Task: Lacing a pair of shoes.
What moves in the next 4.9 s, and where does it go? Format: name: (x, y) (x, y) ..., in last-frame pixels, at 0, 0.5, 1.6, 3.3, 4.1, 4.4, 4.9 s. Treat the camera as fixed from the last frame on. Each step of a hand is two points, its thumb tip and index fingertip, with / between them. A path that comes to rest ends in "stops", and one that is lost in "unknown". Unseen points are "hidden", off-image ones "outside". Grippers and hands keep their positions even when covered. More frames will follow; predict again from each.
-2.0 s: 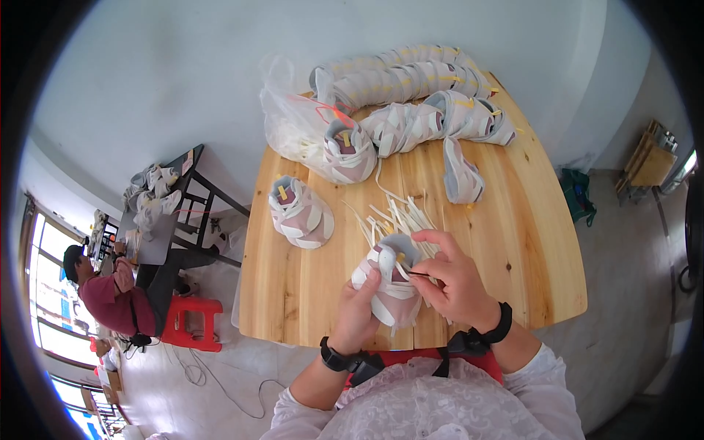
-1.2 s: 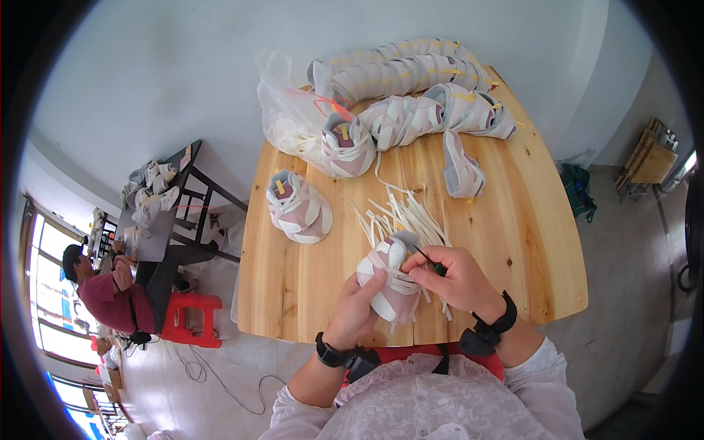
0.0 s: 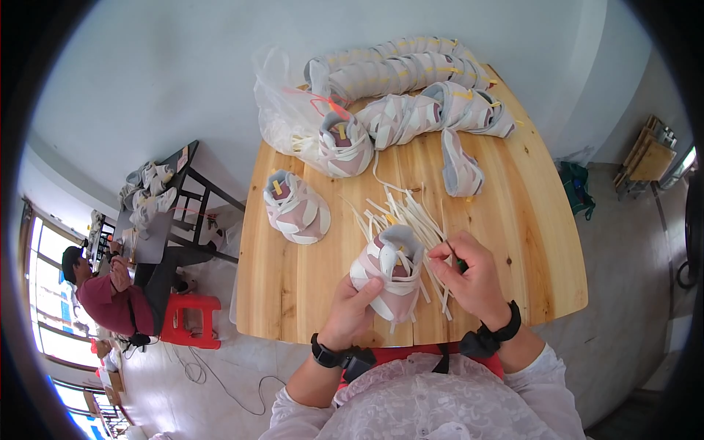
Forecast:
green-handled lacing awl: (458, 260) (444, 282) (410, 292) (421, 308) (422, 288) (427, 272) (424, 282)
left hand: (377, 280)/(383, 258) (369, 295)/(377, 266) (393, 298)/(394, 274) (396, 300)/(383, 270) (402, 297)/(394, 259) (420, 330)/(401, 269) (418, 298)/(401, 263)
right hand: (434, 264)/(436, 258) (426, 283)/(427, 270) (404, 296)/(409, 290) (425, 303)/(425, 296) (426, 286)/(421, 281) (422, 274)/(427, 267) (422, 286)/(427, 280)

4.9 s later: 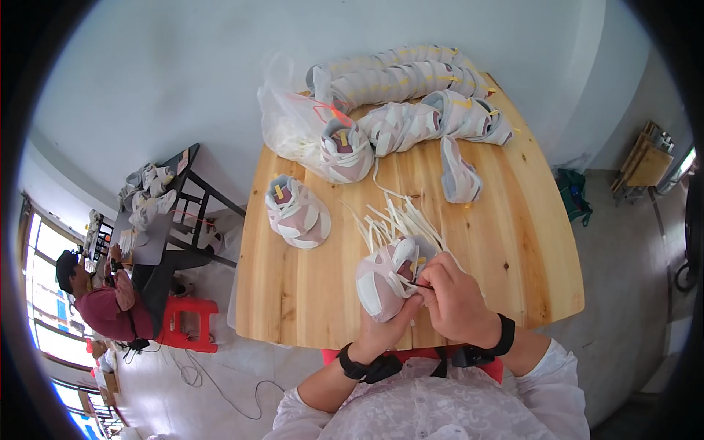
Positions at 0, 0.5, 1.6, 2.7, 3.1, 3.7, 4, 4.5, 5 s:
white and pink laced shoe upper: (391, 278) (392, 280) (398, 273) (400, 277) (406, 282) (399, 279) (402, 284) stops
green-handled lacing awl: (424, 286) (424, 290) (442, 295) (444, 269) (452, 269) (443, 289) (430, 293) (429, 294) (442, 284)
left hand: (418, 302)/(401, 267) (413, 296)/(405, 272) (390, 289)/(389, 263) (412, 305)/(404, 269) (415, 314)/(409, 278) (406, 307)/(399, 269) (413, 313)/(399, 268) (418, 313)/(413, 289) (412, 310)/(412, 287)
right hand: (422, 290)/(426, 283) (424, 295)/(428, 289) (424, 295)/(424, 281) (425, 270)/(432, 265) (433, 267)/(437, 263) (440, 280)/(438, 266) (435, 298)/(431, 288) stops

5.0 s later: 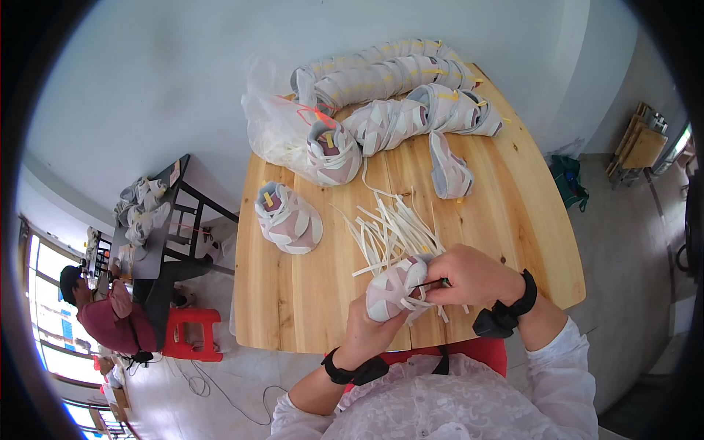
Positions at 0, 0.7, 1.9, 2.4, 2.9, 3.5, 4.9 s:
white and pink laced shoe upper: (397, 289) (394, 292) (395, 275) (399, 279) (401, 275) (402, 282) (383, 281)
green-handled lacing awl: (437, 283) (423, 288) (433, 284) (440, 277) (439, 283) (438, 286) (410, 296)
left hand: (408, 310)/(407, 288) (408, 313)/(404, 294) (390, 289)/(388, 265) (399, 295)/(398, 265) (402, 293)/(400, 268) (408, 294)/(409, 280) (386, 290)/(385, 278)
right hand: (430, 295)/(422, 288) (419, 299)/(417, 291) (416, 282)/(418, 277) (421, 279)/(423, 270) (417, 280)/(425, 271) (420, 292)/(425, 277) (416, 300)/(418, 296)

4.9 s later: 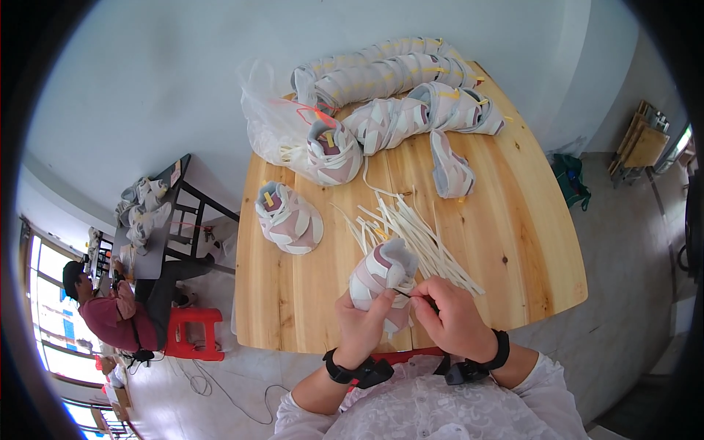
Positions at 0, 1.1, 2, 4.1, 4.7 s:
right hand: (417, 301)/(420, 296) (420, 306)/(422, 301) (413, 297)/(418, 287) (416, 299)/(418, 298) (409, 304)/(406, 301)

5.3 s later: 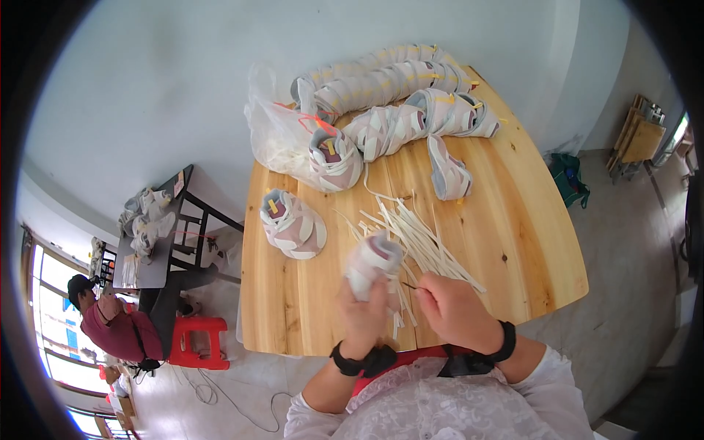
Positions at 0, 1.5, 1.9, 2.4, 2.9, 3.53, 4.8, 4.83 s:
white and pink laced shoe upper: (373, 267) (383, 277) (397, 276) (395, 289) (404, 303) (388, 285) (381, 280) (381, 280)
green-handled lacing awl: (412, 287) (453, 275) (450, 285) (445, 286) (450, 285) (456, 283) (431, 289) (431, 287)
left hand: (387, 283)/(380, 266) (378, 291)/(377, 265) (388, 299)/(387, 275) (406, 319)/(401, 293) (420, 333)/(416, 312) (387, 307)/(383, 280) (382, 303)/(378, 277) (377, 302)/(375, 275)
right hand: (421, 294)/(422, 287) (430, 278)/(435, 258) (425, 288)/(428, 261) (429, 296)/(422, 270) (431, 300)/(420, 270) (432, 289)/(435, 269) (422, 296)/(422, 285) (423, 293)/(425, 282)

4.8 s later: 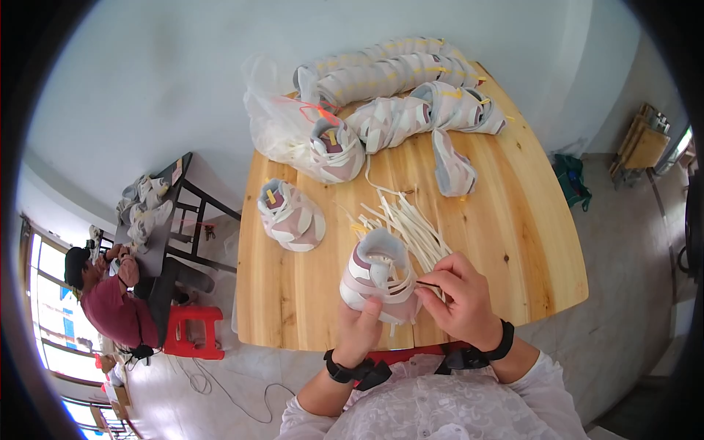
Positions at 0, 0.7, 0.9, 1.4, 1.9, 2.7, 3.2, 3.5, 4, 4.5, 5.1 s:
white and pink laced shoe upper: (380, 276) (398, 276) (403, 278) (407, 280) (400, 274) (400, 277) (387, 273) (396, 285) (399, 286) (393, 299) (399, 336)
green-handled lacing awl: (430, 286) (453, 285) (453, 277) (454, 278) (456, 279) (422, 296) (462, 280) (456, 279) (452, 276) (444, 296) (430, 303)
left hand: (375, 298)/(373, 270) (386, 298)/(381, 263) (388, 309)/(387, 271) (421, 318)/(392, 272) (403, 308)/(401, 281) (413, 309)/(410, 294) (398, 301)/(396, 287) (406, 308)/(399, 287) (411, 311)/(405, 289) (352, 314)/(369, 278) (404, 320)/(401, 292)
right hand: (422, 291)/(424, 281) (425, 293)/(432, 254) (434, 289)/(434, 252) (443, 284)/(432, 255) (432, 287)/(436, 261) (421, 304)/(427, 300) (437, 283)/(447, 273) (431, 285)/(438, 277) (434, 282)/(442, 279) (434, 304)/(437, 297) (423, 309)/(424, 300)

